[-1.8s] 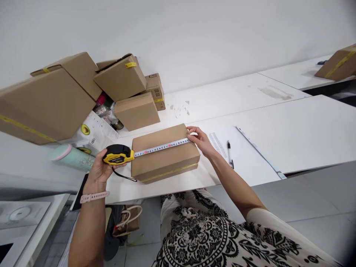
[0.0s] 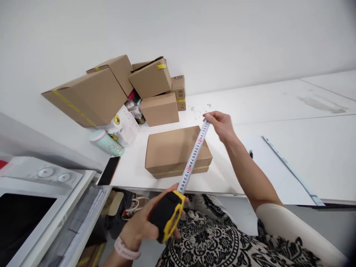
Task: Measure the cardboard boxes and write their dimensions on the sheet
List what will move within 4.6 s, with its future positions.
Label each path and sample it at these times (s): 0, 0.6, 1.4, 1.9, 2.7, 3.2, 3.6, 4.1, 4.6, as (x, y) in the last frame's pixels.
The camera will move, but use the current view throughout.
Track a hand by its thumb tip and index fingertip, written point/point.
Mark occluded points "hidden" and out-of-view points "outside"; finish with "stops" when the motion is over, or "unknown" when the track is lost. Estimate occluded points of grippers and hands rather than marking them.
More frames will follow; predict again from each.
brown cardboard box with yellow tape: (178, 152) (178, 152) (178, 152) (188, 152) (177, 141) stops
yellow and black tape measure: (167, 214) (221, 209) (144, 198) (137, 175) (191, 206) (197, 216) (195, 219) (182, 171) (167, 133)
black and clear pen: (251, 154) (251, 154) (251, 154) (251, 154) (251, 154) (251, 154) (251, 154) (251, 154) (253, 163)
right hand: (205, 114)/(204, 117) (189, 125)/(193, 128) (215, 135)/(210, 140) (218, 147)/(220, 133) (206, 114)/(202, 116) (194, 120)/(196, 124) (197, 115)/(199, 120) (227, 148)/(220, 149) (254, 154)/(250, 152)

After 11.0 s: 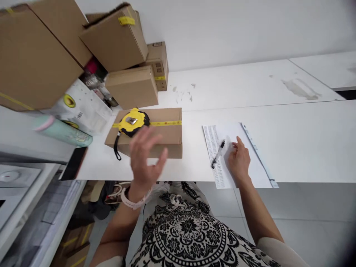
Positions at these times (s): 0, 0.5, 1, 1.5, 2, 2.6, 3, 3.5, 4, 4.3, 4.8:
brown cardboard box with yellow tape: (147, 133) (147, 133) (140, 138) (137, 155) stops
yellow and black tape measure: (133, 122) (118, 126) (77, 152) (97, 152) (149, 168) (84, 136) (87, 141) (90, 142) (92, 141) (62, 165) (144, 217)
left hand: (168, 151)/(164, 136) (125, 134)/(103, 116) (50, 160)/(85, 138) (86, 165)/(104, 153) (131, 166)/(147, 153) (71, 126)/(84, 129) (74, 134)/(89, 136) (74, 135)/(92, 138) (78, 131)/(99, 135) (30, 172)/(54, 159) (128, 236)/(148, 208)
right hand: (235, 151)/(236, 137) (203, 162)/(203, 151) (173, 158)/(179, 136) (187, 142)/(188, 132) (178, 157)/(175, 175) (179, 150)/(184, 163) (177, 147)/(184, 157) (172, 148)/(182, 157) (175, 137)/(184, 148) (195, 113)/(196, 127) (164, 108)/(171, 116)

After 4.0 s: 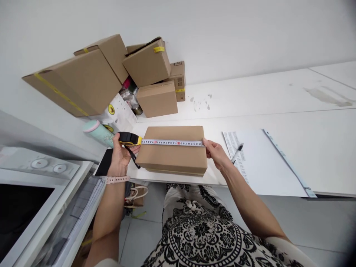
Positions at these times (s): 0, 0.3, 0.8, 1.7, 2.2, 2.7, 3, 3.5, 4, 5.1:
brown cardboard box with yellow tape: (172, 150) (172, 150) (172, 150) (172, 150) (172, 150) (172, 150) (179, 146) (178, 131) (176, 127) (176, 127)
yellow and black tape measure: (129, 139) (119, 153) (175, 209) (207, 208) (202, 209) (146, 195) (138, 180) (150, 161) (185, 175) (189, 176)
left hand: (120, 131)/(132, 135) (104, 154)/(112, 149) (167, 221)/(179, 202) (223, 233)/(221, 206) (216, 227)/(216, 205) (154, 213)/(148, 181) (137, 192)/(138, 166) (145, 166)/(156, 147) (188, 172)/(197, 170) (201, 187)/(199, 163)
right hand: (202, 137)/(208, 149) (226, 114)/(224, 127) (192, 112)/(196, 120) (187, 121)/(193, 124) (186, 122)/(194, 125) (224, 137)/(219, 140) (215, 157)/(211, 153) (205, 117)/(207, 119) (193, 102)/(193, 108) (194, 118)/(192, 127)

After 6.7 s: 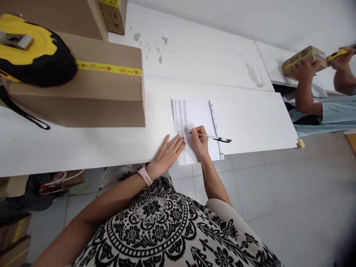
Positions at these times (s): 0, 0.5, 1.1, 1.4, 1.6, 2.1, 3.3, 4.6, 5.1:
black and clear pen: (210, 137) (208, 134) (207, 134) (207, 133) (208, 134) (208, 133) (208, 130) (209, 126) (209, 124)

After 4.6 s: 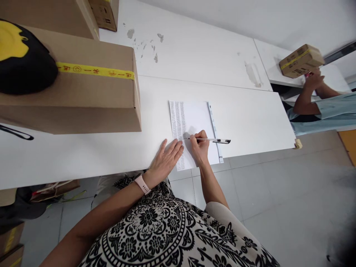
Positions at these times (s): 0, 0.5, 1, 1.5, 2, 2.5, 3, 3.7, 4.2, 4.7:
brown cardboard box with yellow tape: (71, 85) (71, 85) (71, 85) (71, 85) (71, 85) (73, 119) (102, 130) stops
yellow and black tape measure: (23, 57) (23, 57) (23, 57) (17, 65) outside outside hidden hidden outside outside
black and clear pen: (210, 139) (210, 139) (194, 146) (166, 150) stops
left hand: (173, 158)/(184, 147) (173, 158)/(183, 147) (172, 166)/(183, 151) (42, 90)/outside unknown
right hand: (191, 135)/(195, 140) (192, 135)/(196, 140) (194, 134)/(189, 124) (190, 131)/(190, 123) (179, 134)/(178, 124) (138, 141)/(146, 114) (142, 146)/(138, 134) (194, 110)/(187, 133) (153, 115)/(166, 132) (145, 115)/(140, 107)

